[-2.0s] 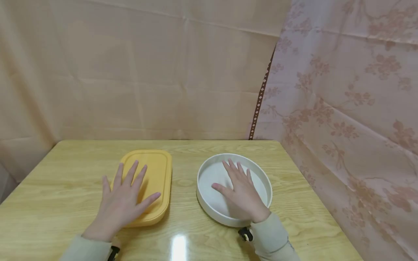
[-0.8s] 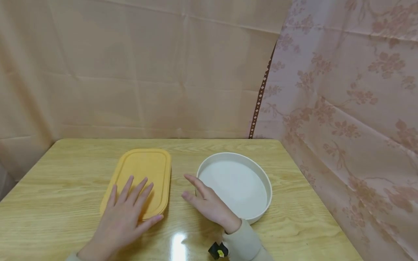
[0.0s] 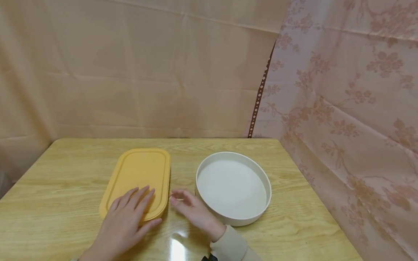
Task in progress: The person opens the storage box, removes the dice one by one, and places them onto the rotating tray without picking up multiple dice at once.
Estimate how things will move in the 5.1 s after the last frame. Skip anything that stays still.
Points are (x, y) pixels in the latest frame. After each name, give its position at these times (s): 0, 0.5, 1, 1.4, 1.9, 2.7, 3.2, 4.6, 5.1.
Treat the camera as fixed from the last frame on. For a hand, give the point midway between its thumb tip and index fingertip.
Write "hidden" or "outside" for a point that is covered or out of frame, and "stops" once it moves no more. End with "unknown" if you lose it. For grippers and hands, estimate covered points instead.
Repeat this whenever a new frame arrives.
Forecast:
yellow plastic box lid: (138, 183) (138, 183) (138, 182) (138, 182) (138, 182) (138, 182) (138, 178) (114, 167) (97, 172)
left hand: (159, 205) (157, 211) (155, 216) (154, 215) (155, 213) (155, 213) (155, 205) (100, 186) (71, 189)
right hand: (172, 194) (168, 200) (167, 204) (168, 204) (165, 206) (167, 204) stops

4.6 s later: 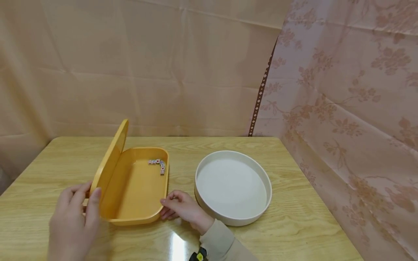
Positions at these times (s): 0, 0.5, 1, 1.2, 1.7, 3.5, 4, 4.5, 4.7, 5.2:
yellow plastic box lid: (111, 165) (94, 170) (87, 175) (84, 177) (83, 182) hidden hidden (79, 198) stops
left hand: (97, 185) (68, 188) (56, 195) (50, 199) (48, 205) unknown

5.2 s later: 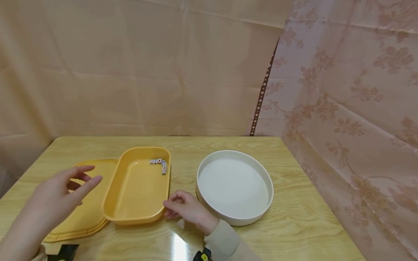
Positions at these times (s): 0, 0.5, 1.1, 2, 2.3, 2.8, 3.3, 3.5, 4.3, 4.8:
left hand: (98, 172) (114, 167) (117, 159) (136, 142) (146, 142) (153, 147) (158, 156) (159, 157) (165, 168) (166, 173)
right hand: (165, 204) (170, 203) (187, 194) (243, 163) (258, 160) (275, 158) (278, 163) (276, 166) (266, 174) (263, 177)

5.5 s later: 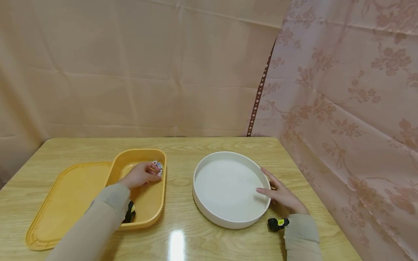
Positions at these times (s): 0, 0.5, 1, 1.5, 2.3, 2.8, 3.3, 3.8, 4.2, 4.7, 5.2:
small white die: (159, 175) (159, 175) (160, 175) (160, 175) (160, 175) (158, 168) (156, 153) hidden hidden hidden hidden
left hand: (162, 176) (162, 175) (162, 176) (164, 178) (162, 177) (159, 171) (160, 154) (175, 144) (187, 141) (204, 150) (222, 169)

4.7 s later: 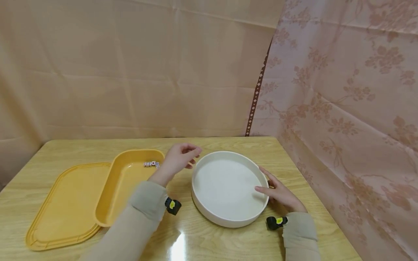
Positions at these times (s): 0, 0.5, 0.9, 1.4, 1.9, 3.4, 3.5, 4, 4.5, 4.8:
small white die: hidden hidden (227, 178) (231, 186) (237, 194) (233, 203) stops
left hand: (202, 150) (220, 169) (230, 180) (235, 189) (240, 197) (239, 194) (240, 191) (237, 181) (220, 171) (209, 165)

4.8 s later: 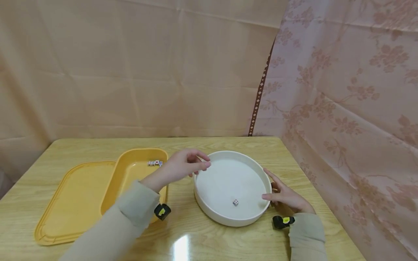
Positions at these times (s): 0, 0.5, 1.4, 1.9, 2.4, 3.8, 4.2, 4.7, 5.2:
left hand: (211, 164) (192, 154) (171, 153) (166, 157) (164, 165) (164, 172) stops

